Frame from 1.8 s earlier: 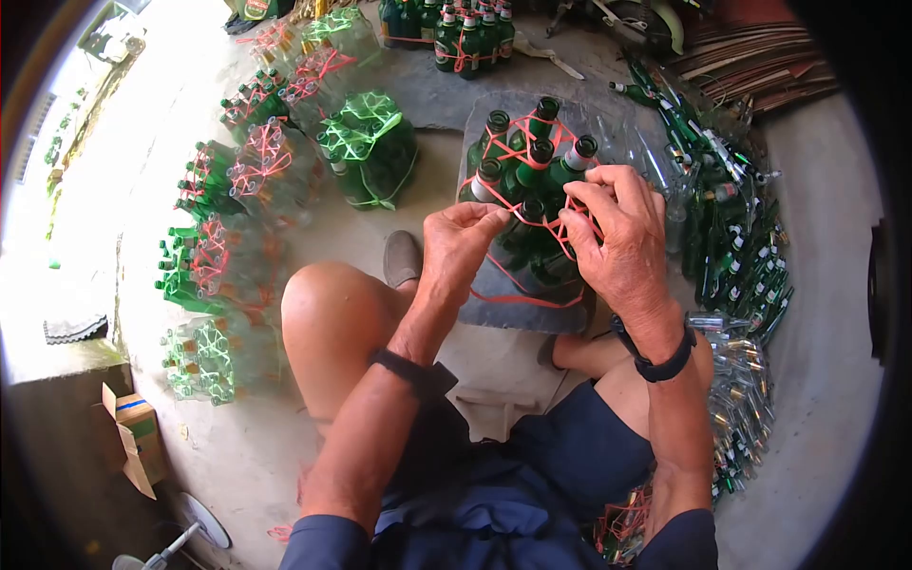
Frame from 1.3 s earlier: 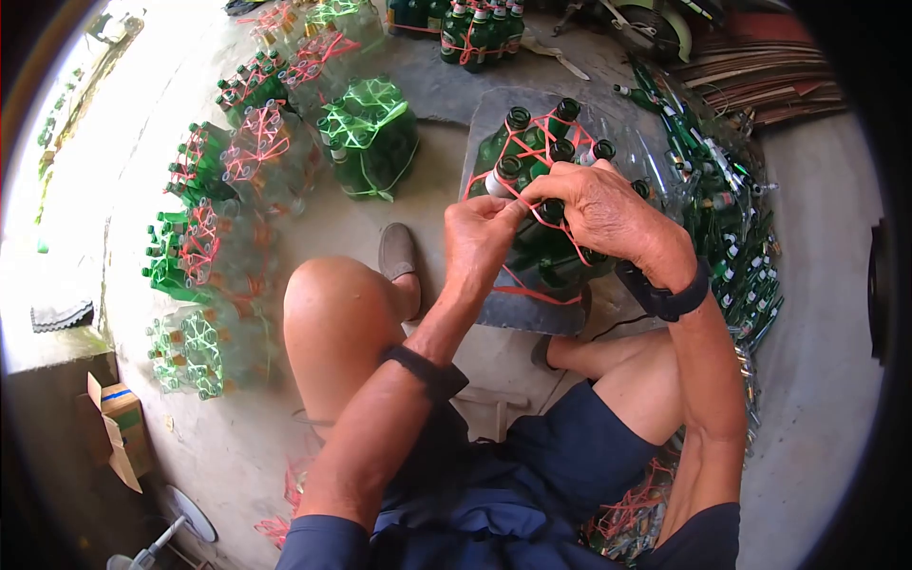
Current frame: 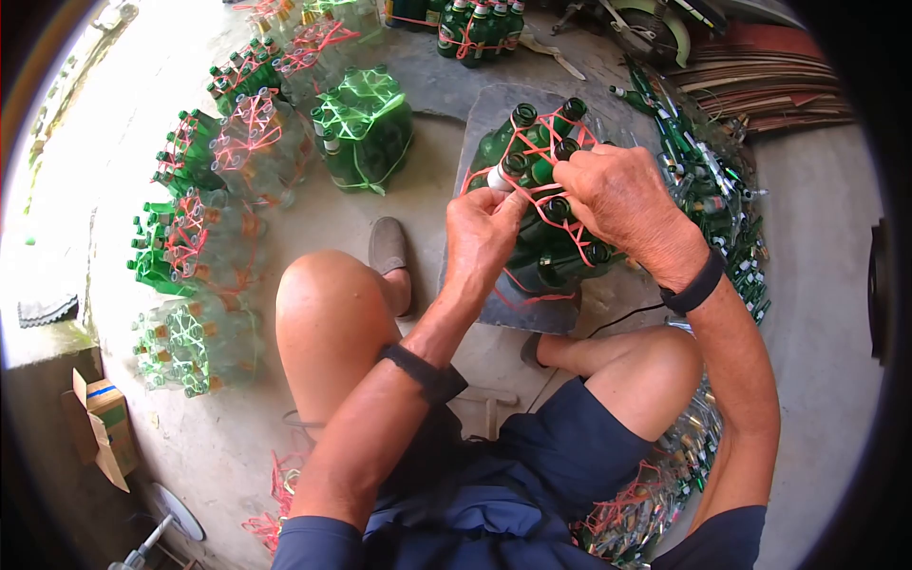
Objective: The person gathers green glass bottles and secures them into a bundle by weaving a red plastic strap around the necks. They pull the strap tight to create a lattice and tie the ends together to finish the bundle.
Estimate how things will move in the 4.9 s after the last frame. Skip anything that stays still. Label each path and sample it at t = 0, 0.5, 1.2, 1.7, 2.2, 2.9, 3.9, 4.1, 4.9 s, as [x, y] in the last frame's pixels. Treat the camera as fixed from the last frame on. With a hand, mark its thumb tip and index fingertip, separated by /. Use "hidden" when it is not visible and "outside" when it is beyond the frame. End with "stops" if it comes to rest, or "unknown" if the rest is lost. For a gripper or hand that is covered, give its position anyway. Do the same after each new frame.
red plastic strap: [533, 194] [551, 188] [550, 180] [544, 179] [539, 186] [534, 189] [527, 186] [529, 187] [539, 198]
left hand: [526, 191]/[520, 211] [531, 196]/[529, 207] [534, 195]/[541, 195] [528, 194]/[540, 203] [512, 207]/[518, 212] [511, 210]/[516, 215] [498, 204]/[503, 211] [503, 208]/[505, 214] [517, 222]/[520, 227]
right hand: [576, 190]/[579, 186] [594, 179]/[615, 174] [585, 137]/[589, 137] [574, 138]/[572, 139] [572, 165]/[575, 132] [553, 165]/[569, 137] [536, 197]/[567, 141] [537, 194]/[569, 136] [557, 216]/[572, 153]

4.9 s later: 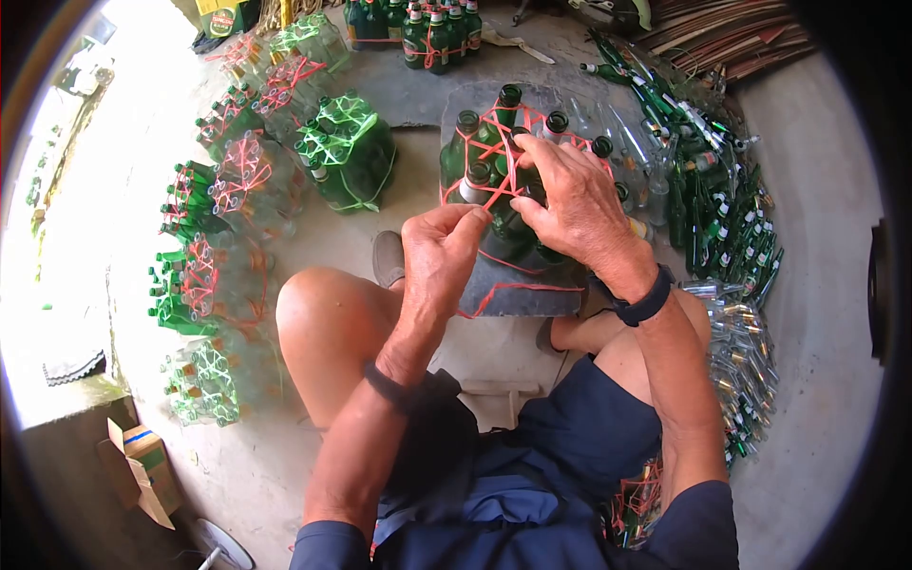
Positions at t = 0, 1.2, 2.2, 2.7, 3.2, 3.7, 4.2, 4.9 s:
bundle of green glass bottles: [522, 174] [530, 191] stops
red plastic strap: [502, 185] [525, 218] [523, 233] [529, 236] [544, 221] [551, 207] [537, 188] [528, 184]
left hand: [484, 212]/[490, 216] [516, 251]/[521, 255] [517, 278]/[519, 285] [499, 233]/[509, 214] [525, 223]/[531, 217] [529, 207]/[526, 200] [523, 198]/[522, 195] [517, 197]/[518, 196]
right hand: [524, 199]/[523, 136] [550, 217]/[540, 162] [514, 254]/[517, 262] [521, 249]/[520, 264] [542, 218]/[553, 235] [565, 215]/[563, 224] [563, 160]/[562, 162] [547, 177]/[548, 174]

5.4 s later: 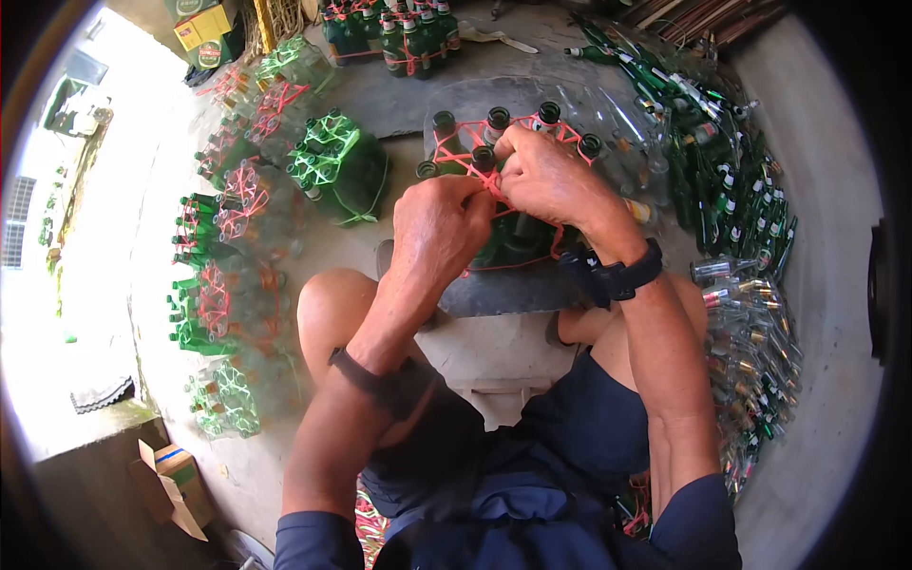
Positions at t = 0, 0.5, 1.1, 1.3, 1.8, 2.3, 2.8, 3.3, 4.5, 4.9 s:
red plastic strap: [493, 184] [490, 184] [480, 175] [482, 181] [489, 189] [474, 156] [474, 158] [499, 204] [503, 219] [503, 216]
left hand: [481, 195]/[479, 194] [485, 197]/[483, 193] [482, 193]/[482, 194] [482, 192]/[479, 193] [483, 185]/[481, 189] [469, 189]/[473, 183] [465, 195]/[471, 191] [486, 200]/[490, 196] [488, 224]/[489, 206] [487, 223]/[489, 204]
right hand: [517, 178]/[508, 158] [511, 180]/[507, 161] [503, 183]/[510, 166] [504, 178]/[505, 161] [513, 194]/[510, 188] [495, 190]/[499, 190] [482, 205]/[490, 196] [503, 245]/[510, 240] [516, 260]/[512, 266] [508, 254]/[505, 264]

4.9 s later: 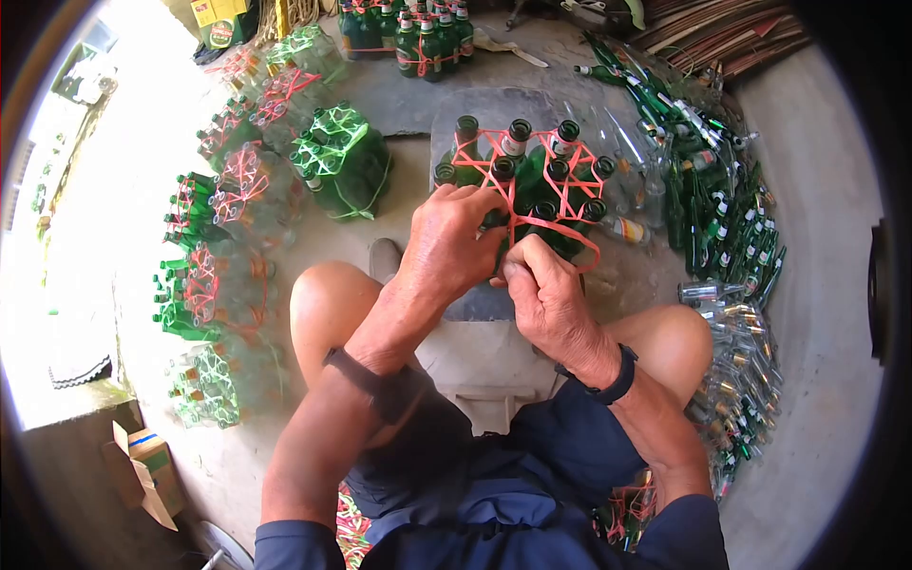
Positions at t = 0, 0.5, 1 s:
right hand: [517, 260]/[514, 269] [511, 261]/[510, 267] [593, 259]/[596, 244]

